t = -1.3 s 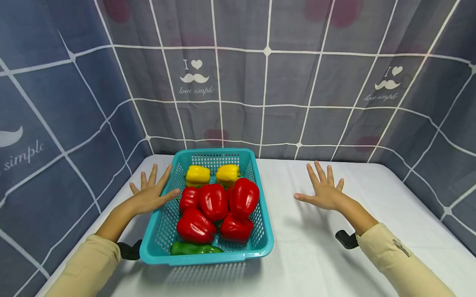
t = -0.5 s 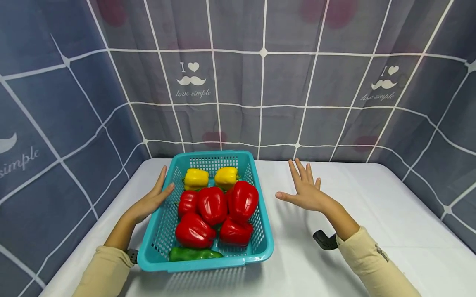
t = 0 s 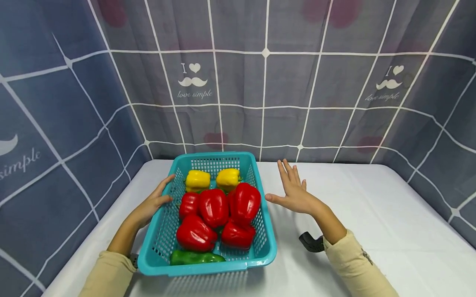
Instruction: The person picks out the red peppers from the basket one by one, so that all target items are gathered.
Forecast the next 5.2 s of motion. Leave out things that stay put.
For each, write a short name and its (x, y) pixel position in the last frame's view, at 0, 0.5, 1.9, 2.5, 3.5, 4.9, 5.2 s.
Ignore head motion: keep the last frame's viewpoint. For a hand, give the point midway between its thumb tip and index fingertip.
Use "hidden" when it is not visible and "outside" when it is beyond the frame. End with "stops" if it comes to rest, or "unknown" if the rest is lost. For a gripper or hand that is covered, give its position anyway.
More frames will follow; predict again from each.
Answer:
red bell pepper: (245, 203) (245, 203) (245, 203) (245, 201) (252, 190) (274, 176) (274, 177)

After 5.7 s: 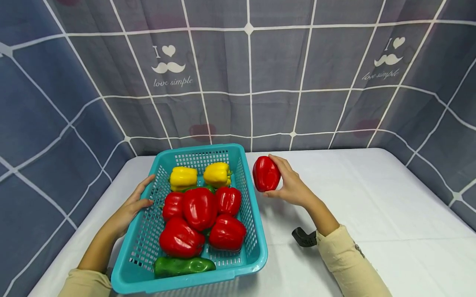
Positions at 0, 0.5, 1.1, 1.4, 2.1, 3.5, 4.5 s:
red bell pepper: (266, 174) (267, 176) (269, 180) stops
right hand: (265, 176) (266, 177) (267, 181) (267, 183) (268, 184) (262, 174) (218, 188)

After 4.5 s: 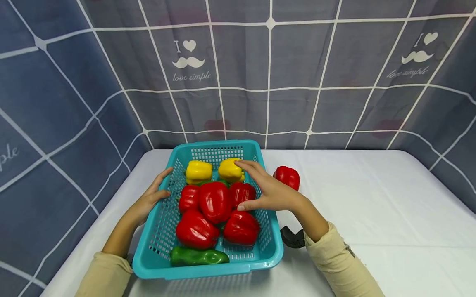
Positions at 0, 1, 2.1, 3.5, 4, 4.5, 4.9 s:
red bell pepper: (215, 202) (215, 202) (214, 203) (225, 190) (243, 176) (266, 162) (277, 160)
right hand: (234, 185) (213, 201) (211, 205) (225, 192) (244, 179) (268, 164) (280, 161)

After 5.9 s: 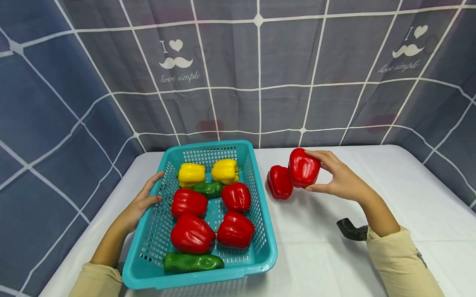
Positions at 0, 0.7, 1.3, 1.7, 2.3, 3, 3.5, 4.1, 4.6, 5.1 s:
red bell pepper: (303, 167) (313, 172) (312, 177) (311, 179) stops
right hand: (307, 172) (316, 176) (313, 180) (312, 182) (314, 184) (316, 183) (318, 183) (308, 179) (280, 180) (261, 186)

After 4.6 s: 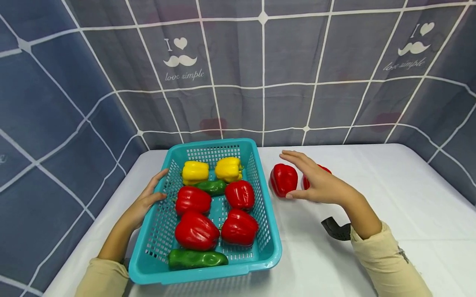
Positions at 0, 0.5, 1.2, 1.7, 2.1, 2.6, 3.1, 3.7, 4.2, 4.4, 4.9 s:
red bell pepper: (239, 228) (239, 228) (239, 228) (239, 228) (239, 228) (238, 229) (236, 229) (233, 220) (236, 211) (245, 196) (267, 181)
right hand: (284, 178) (265, 184) (234, 210) (229, 224) (232, 231) (231, 241) (229, 240) (226, 225) (230, 215) (238, 198) (257, 180)

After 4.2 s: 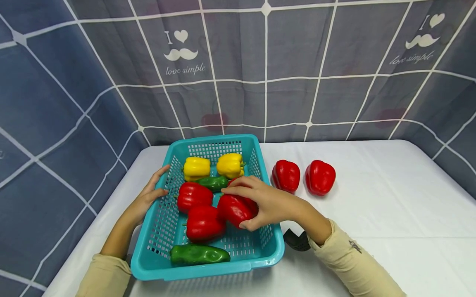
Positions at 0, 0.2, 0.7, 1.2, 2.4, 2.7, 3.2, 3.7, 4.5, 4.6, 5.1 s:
red bell pepper: (237, 208) (246, 193) (269, 178) (270, 177) (286, 179) (293, 176) (318, 168) (333, 164) (342, 165) (342, 166) (345, 167)
right hand: (231, 212) (240, 196) (259, 177) (260, 177) (277, 180) (287, 177) (310, 167) (327, 161) (335, 163) (335, 163) (339, 165)

